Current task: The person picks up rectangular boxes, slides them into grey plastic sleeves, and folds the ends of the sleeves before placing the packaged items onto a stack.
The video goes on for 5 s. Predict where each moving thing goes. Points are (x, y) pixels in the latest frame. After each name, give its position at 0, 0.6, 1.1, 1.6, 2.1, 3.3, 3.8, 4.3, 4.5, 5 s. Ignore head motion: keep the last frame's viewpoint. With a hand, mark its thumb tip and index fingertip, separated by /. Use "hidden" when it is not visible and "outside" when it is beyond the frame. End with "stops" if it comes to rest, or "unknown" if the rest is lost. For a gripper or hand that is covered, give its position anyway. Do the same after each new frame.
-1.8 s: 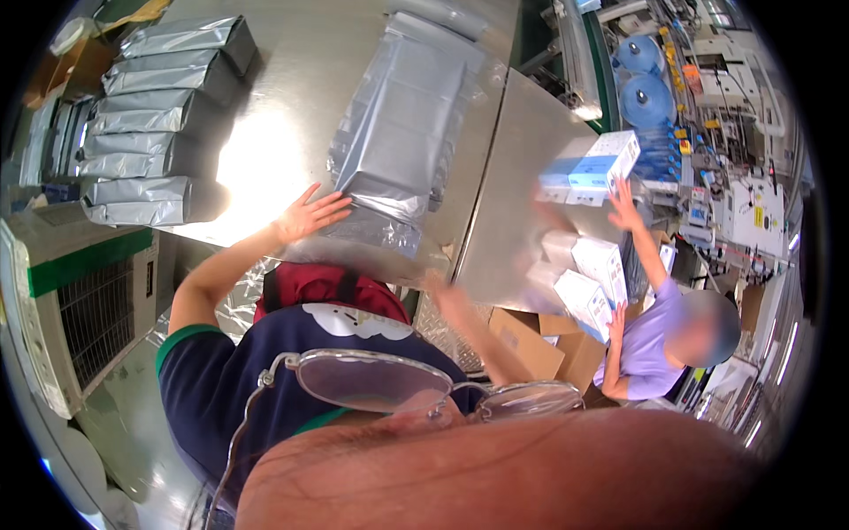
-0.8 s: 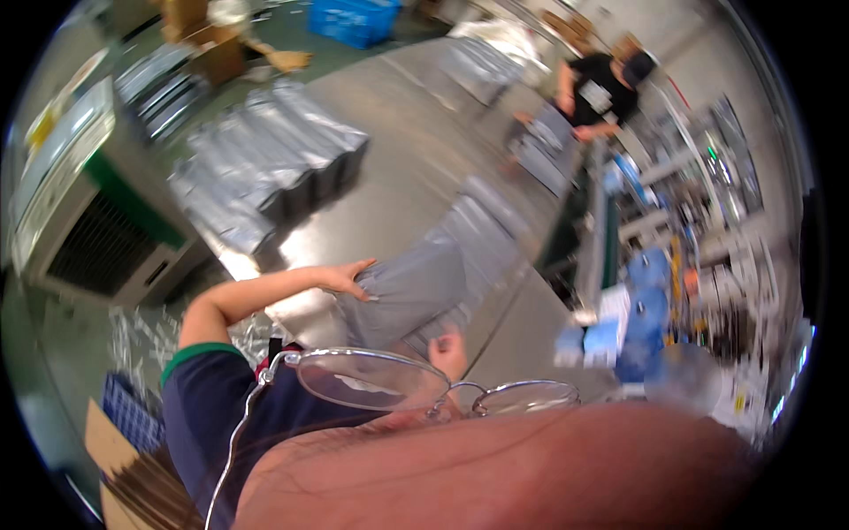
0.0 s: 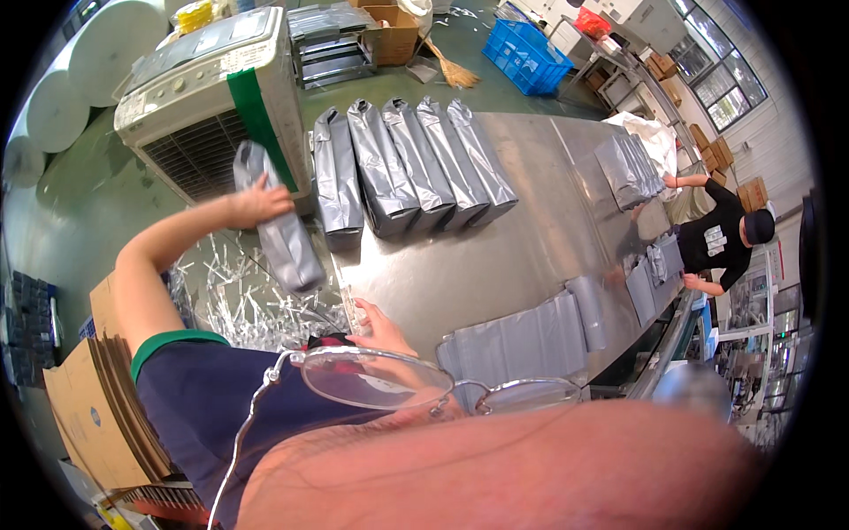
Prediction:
grey plastic sleeve with box: (279, 223) (327, 189) (424, 195) stops
grey plastic sleeve: hidden hidden (493, 360) (493, 360) (493, 360) (527, 339) (512, 327) (484, 354) stops
blue and white box: hidden hidden (541, 523) (527, 516) (526, 411) (419, 368) (419, 368) hidden hidden hidden
left hand: (260, 218)/(291, 206) (317, 165)/(342, 169) (346, 153)/(361, 145) (336, 263)/(358, 260) (466, 297)/(471, 295) (469, 320)/(471, 317) (441, 320)/(439, 318) (401, 352)/(392, 344) (391, 353)/(383, 353) (389, 337)/(411, 333)
right hand: (353, 338)/(361, 298) (426, 398)/(446, 388) (519, 472)/(541, 482) (508, 522)/outside (480, 466)/(523, 478) (490, 384)/(503, 384) (473, 382)/(473, 380) (386, 433)/(389, 433) (402, 387)/(410, 386) (362, 474)/(372, 463)

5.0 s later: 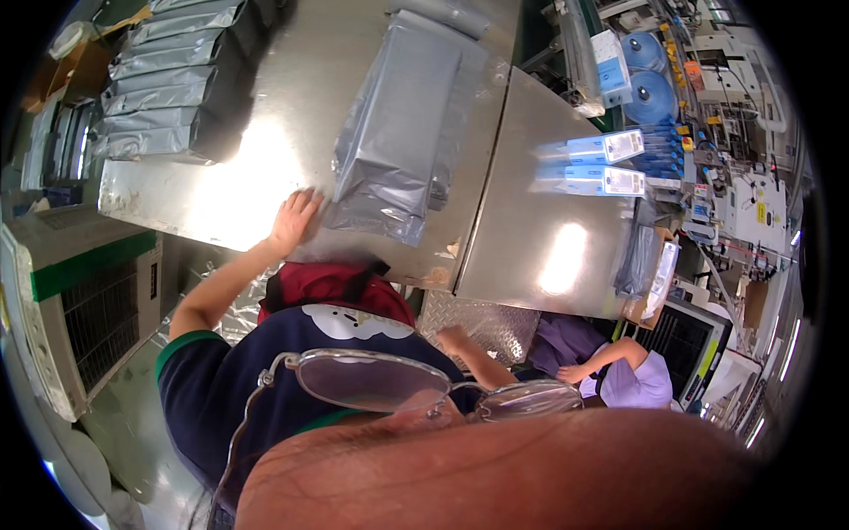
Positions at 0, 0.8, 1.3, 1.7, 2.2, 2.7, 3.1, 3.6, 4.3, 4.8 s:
grey plastic sleeve: (395, 130) (392, 118) (274, 181) (164, 186) (138, 175) stops
grey plastic sleeve: hidden hidden (410, 116) (410, 116) (410, 116) (422, 74) (404, 109) (392, 135) (400, 130) (417, 111)
blue and white box: (602, 179) (602, 179) (588, 165) (590, 147) (396, 204) (377, 213) (377, 213) hidden hidden hidden
left hand: (314, 216)/(322, 194) (339, 137)/(330, 120) (212, 234)/(208, 173) (115, 184)/(115, 160) (360, 141)/(364, 134) (395, 128)/(394, 124) (349, 160)/(346, 160) (332, 222)/(321, 226) (316, 213)/(331, 197) (360, 141)/(352, 156)
right hand: (437, 318)/(432, 303) (405, 188)/(413, 160) (585, 180)/(590, 158) (540, 177)/(554, 138) (444, 171)/(457, 154) (430, 133)/(444, 111) (432, 177)/(434, 175) (403, 271)/(409, 267) (439, 304)/(430, 287) (446, 178)/(444, 183)

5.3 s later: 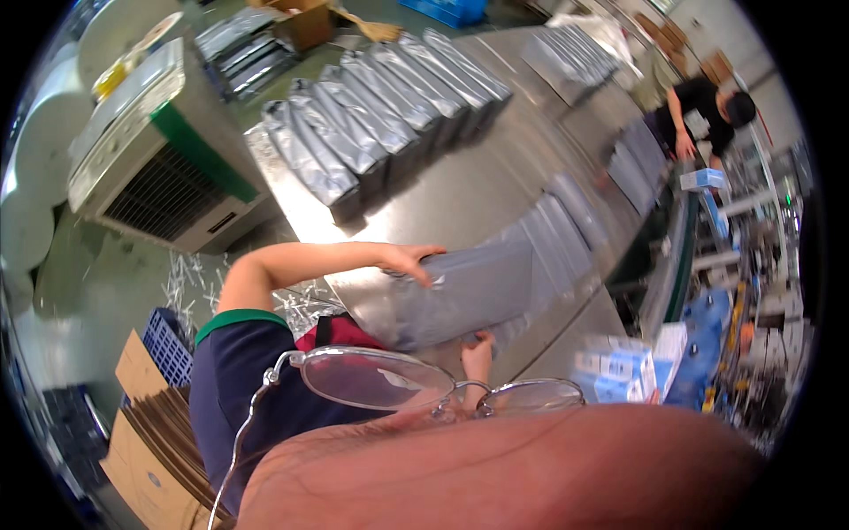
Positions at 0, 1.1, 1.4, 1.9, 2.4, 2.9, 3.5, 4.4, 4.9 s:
grey plastic sleeve: (462, 291) (272, 157) (299, 151) stops
grey plastic sleeve: hidden (535, 290) (535, 290) (535, 290) (535, 290) (535, 290) (535, 290) (535, 290) (530, 255)
blue and white box: hidden hidden (696, 236) (696, 236) (696, 236) (696, 236) (617, 409) (470, 332) (450, 316)
left hand: (423, 287)/(441, 251) (263, 135)/(278, 121) (351, 187)/(367, 172) (493, 282)/(493, 284) (541, 493)/(560, 490) (527, 494)/(557, 487) (597, 442)/(606, 430) (450, 259)/(458, 256) (485, 272)/(486, 269)
right hand: (466, 339)/(487, 327) (583, 390)/(605, 387) (592, 379)/(614, 374) (536, 374)/(554, 373) (537, 370)/(552, 369) (536, 371)/(555, 366) (601, 419)/(619, 433) (494, 355)/(489, 341) (494, 294)/(506, 292)

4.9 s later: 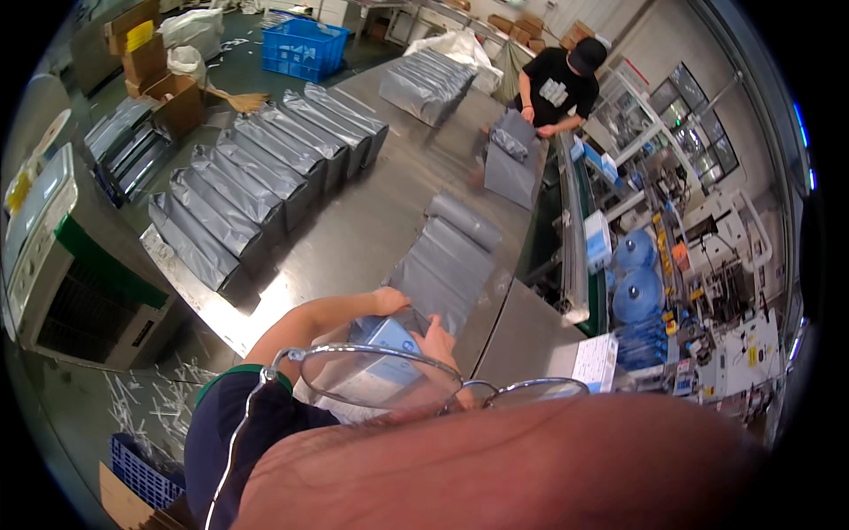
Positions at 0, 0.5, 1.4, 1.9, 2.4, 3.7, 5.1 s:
grey plastic sleeve: (435, 281) (434, 284) (414, 314) (422, 302) (435, 295) (163, 263) (175, 261)
grey plastic sleeve: hidden hidden hidden hidden hidden (408, 317) (431, 289)
blue and white box: (594, 364) (594, 364) (594, 364) (594, 364) (594, 364) (587, 428) (369, 377)
left hand: (402, 310)/(402, 307) (381, 309)/(379, 306) (334, 380)/(333, 386) (343, 363)/(358, 363) (389, 319)/(382, 302) (150, 248)/(158, 227) (406, 309)/(404, 303)
right hand: (417, 328)/(428, 322) (431, 344)/(439, 339) (343, 377)/(348, 376) (421, 423)/(416, 403) (426, 353)/(434, 332) (544, 420)/(571, 417) (415, 330)/(426, 314)

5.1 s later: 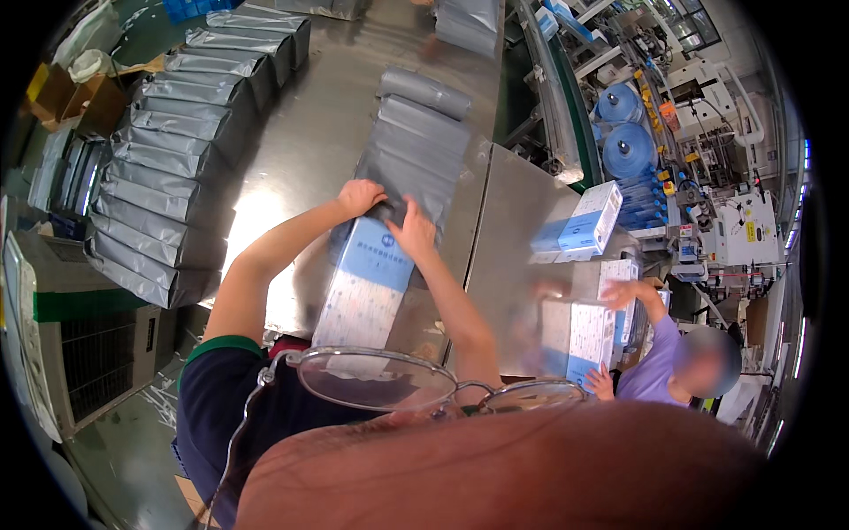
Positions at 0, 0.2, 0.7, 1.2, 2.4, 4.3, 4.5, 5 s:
grey plastic sleeve: (405, 172) (406, 165) (379, 257) (382, 221) (407, 191) hidden hidden hidden
blue and white box: hidden hidden (566, 67) (566, 67) (566, 67) (600, 285) (586, 301) (465, 266)
left hand: (383, 202)/(379, 196) (368, 211)/(367, 204) (327, 299)/(329, 295) (323, 300)/(324, 309) (362, 220)/(353, 222) (224, 98)/(240, 70) (235, 194)/(250, 172) (326, 226)/(332, 212)
right hand: (399, 222)/(405, 202) (419, 222)/(435, 206) (399, 318)/(401, 307) (343, 309)/(347, 299) (424, 249)/(433, 246) (580, 296)/(611, 296) (581, 300)/(616, 297) (485, 301)/(485, 282)

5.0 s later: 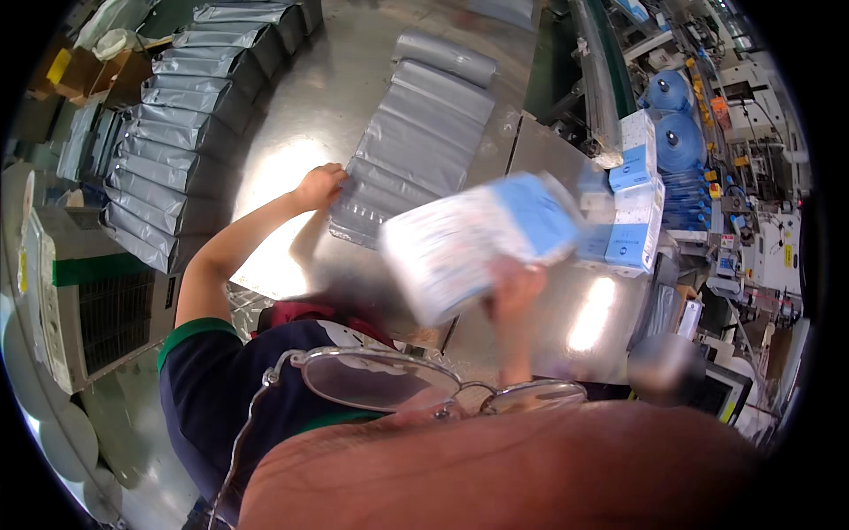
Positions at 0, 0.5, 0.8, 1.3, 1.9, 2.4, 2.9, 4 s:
grey plastic sleeve: (398, 172) (430, 143) (441, 134) (410, 177) (401, 183) (403, 184) (404, 184) (388, 159)
blue and white box: (478, 245) (381, 260) (384, 255) (384, 255) hidden hidden hidden hidden
left hand: (343, 187)/(350, 173) (385, 172)/(388, 167) (392, 177)/(393, 172) (347, 237)/(347, 232) (331, 266)/(327, 271) (327, 262)/(329, 267) (316, 261)/(323, 246) (364, 146)/(364, 135)
right hand: (498, 287)/(499, 267) (420, 202)/(430, 190) (436, 181)/(446, 165) (419, 253)/(422, 251) (360, 278)/(364, 267) (405, 328)/(413, 320) (429, 365)/(426, 356) (405, 232)/(426, 197)

